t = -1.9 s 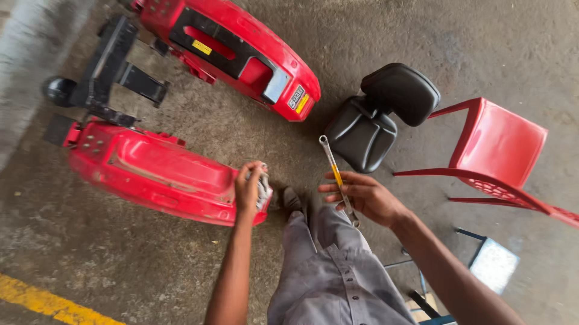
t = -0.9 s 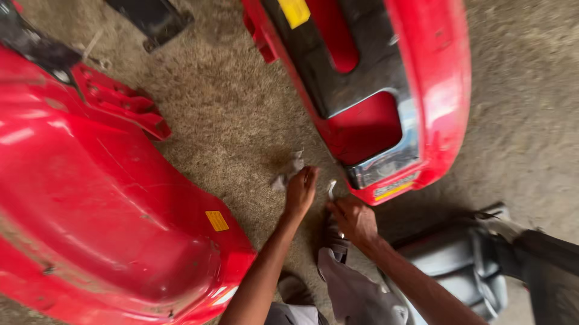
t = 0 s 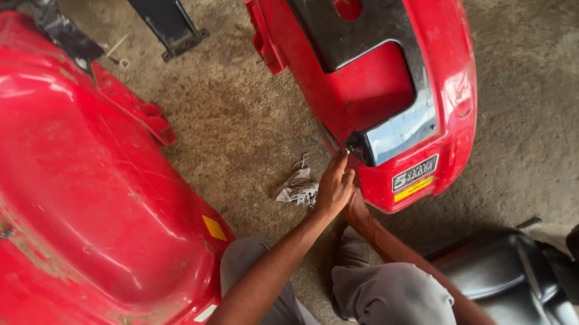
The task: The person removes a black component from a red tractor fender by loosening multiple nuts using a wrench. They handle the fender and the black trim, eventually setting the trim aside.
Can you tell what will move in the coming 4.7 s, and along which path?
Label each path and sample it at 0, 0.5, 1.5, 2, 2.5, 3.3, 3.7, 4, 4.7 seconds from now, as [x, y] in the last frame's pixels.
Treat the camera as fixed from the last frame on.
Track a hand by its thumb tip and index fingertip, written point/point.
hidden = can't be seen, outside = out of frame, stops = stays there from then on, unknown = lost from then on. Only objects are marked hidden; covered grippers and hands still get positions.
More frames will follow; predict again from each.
ring wrench with yellow band: [350, 159] [351, 169] [353, 193] [345, 166] [306, 121] [357, 184] [312, 125] [338, 159] [322, 127]
small metal bolt: [351, 148] hidden hidden [357, 146] [345, 136] [346, 142] [347, 145] [347, 152] [352, 149]
left hand: [350, 170]/[344, 150] [382, 119]/[372, 99] [396, 106]/[380, 96] [397, 119]/[394, 101] [401, 127]/[375, 106] [374, 107]/[373, 96] [245, 107]/[246, 99] [336, 156]/[334, 146] [293, 156]/[300, 151]
right hand: [338, 193]/[337, 181] [326, 195]/[328, 184] [355, 201]/[350, 182] [353, 166]/[359, 170] [294, 91]/[277, 98] [371, 188]/[366, 193] [302, 102]/[286, 96] [325, 162]/[316, 156] [318, 111]/[295, 104]

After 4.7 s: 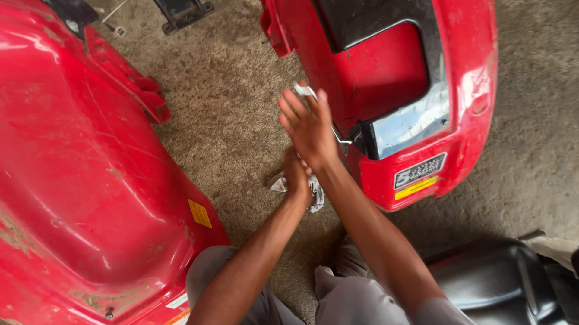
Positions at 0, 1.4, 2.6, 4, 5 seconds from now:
ring wrench with yellow band: [326, 117] [360, 188] [319, 183] [310, 181] [312, 180]
left hand: [291, 146]/[300, 142] [333, 149]/[339, 140] [294, 135]/[318, 140] [292, 131]/[312, 133] [296, 130]/[315, 133]
right hand: [324, 99]/[301, 89] [374, 193]/[357, 198] [357, 151]/[344, 146] [355, 139]/[352, 137] [355, 141]/[351, 138]

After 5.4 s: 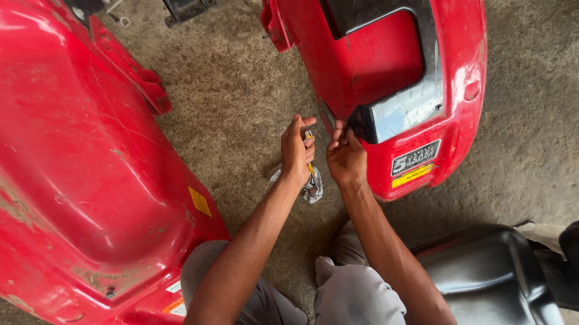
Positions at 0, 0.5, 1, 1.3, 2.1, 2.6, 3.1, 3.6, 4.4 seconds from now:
ring wrench with yellow band: [310, 166] [311, 166] [315, 169] [324, 174] [393, 202] [411, 149] [403, 149] [411, 148] [410, 152]
small metal bolt: [346, 127] [344, 128] hidden hidden [464, 285] [461, 291] stops
left hand: [295, 117]/[314, 120] [297, 118]/[315, 122] [302, 121]/[318, 125] [322, 122]/[335, 129] [408, 147]/[421, 168] [443, 88]/[449, 74] [432, 123]/[438, 110] [422, 122]/[435, 108] [416, 123]/[442, 111]
right hand: [350, 129]/[346, 126] [350, 123]/[348, 125] [341, 132]/[338, 135] [344, 185]/[340, 180] [466, 268]/[471, 262] [412, 159]/[394, 159] [403, 158]/[386, 161] [397, 152]/[394, 167] [409, 158]/[396, 157]

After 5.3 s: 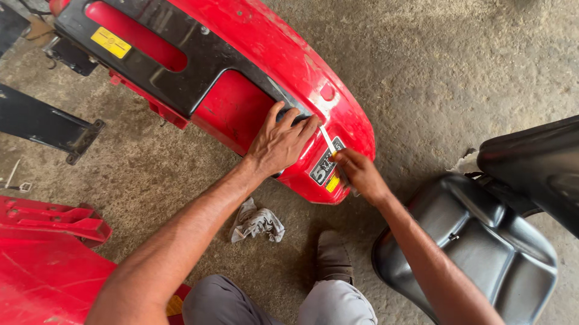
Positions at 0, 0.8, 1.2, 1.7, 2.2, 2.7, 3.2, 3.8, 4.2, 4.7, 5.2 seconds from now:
ring wrench with yellow band: [333, 152] [336, 158] [333, 153] [338, 149] [346, 151] [359, 124] [354, 99] [356, 96] [291, 105] [335, 158] [319, 98]
small metal bolt: hidden hidden [309, 123] [312, 121] [318, 122] [319, 117] [317, 114] [321, 117] [318, 119] [313, 122] [319, 119]
left hand: [306, 136]/[314, 115] [303, 145]/[316, 120] [289, 122]/[280, 100] [270, 120]/[268, 132] [280, 126]/[273, 133] [278, 127]/[272, 135] [270, 122]/[265, 131] [268, 119]/[268, 128] [236, 127]/[250, 125] [220, 130]/[246, 130] [225, 128]/[249, 129]
right hand: [341, 157]/[335, 164] [381, 166]/[372, 160] [333, 164]/[338, 160] [350, 164]/[347, 160] [350, 165]/[353, 166] [363, 131]/[370, 127] [370, 87]/[369, 76] [389, 47]/[386, 49] [240, 55]/[238, 55] [352, 173]/[345, 163] [295, 26]/[295, 22]

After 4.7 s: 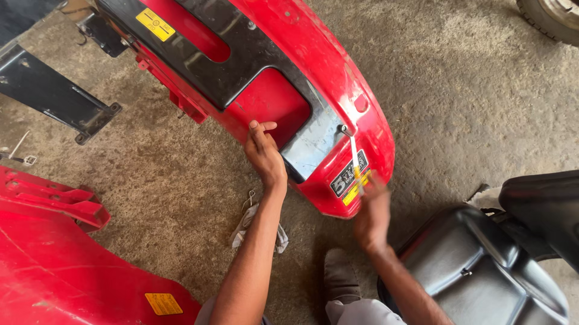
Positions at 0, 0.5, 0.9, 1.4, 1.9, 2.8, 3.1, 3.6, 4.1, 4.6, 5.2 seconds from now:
ring wrench with yellow band: [356, 170] [350, 107] [355, 170] [385, 108] [378, 144] [312, 146] [382, 94] [387, 123] [376, 151] [319, 149] [325, 168]
right hand: [372, 187]/[366, 177] [340, 33]/[340, 29] [348, 203]/[340, 192] [403, 94]/[404, 87] [386, 162]/[377, 159] [324, 152]/[316, 153] [381, 105]/[371, 106] [380, 128]/[374, 124] [377, 161]/[361, 152] [330, 142]/[325, 152] [332, 164]/[325, 163]

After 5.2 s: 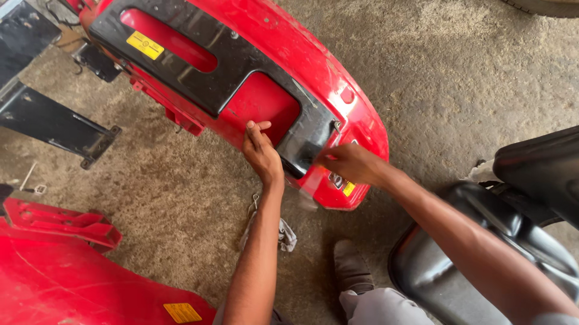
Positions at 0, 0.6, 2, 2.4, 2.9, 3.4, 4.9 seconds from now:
ring wrench with yellow band: [319, 165] [405, 202] [414, 203] [414, 206] [410, 207] [379, 215] [282, 91]
left hand: [248, 122]/[269, 125] [249, 123]/[269, 127] [256, 121]/[270, 122] [251, 138]/[253, 128] [244, 144]/[248, 135] [231, 138]/[232, 131] [236, 56]/[225, 41]
right hand: [325, 160]/[319, 160] [411, 162]/[406, 159] [466, 220]/[476, 216] [382, 230]/[384, 226] [388, 220]/[390, 217] [370, 210]/[363, 208] [267, 61]/[263, 74]

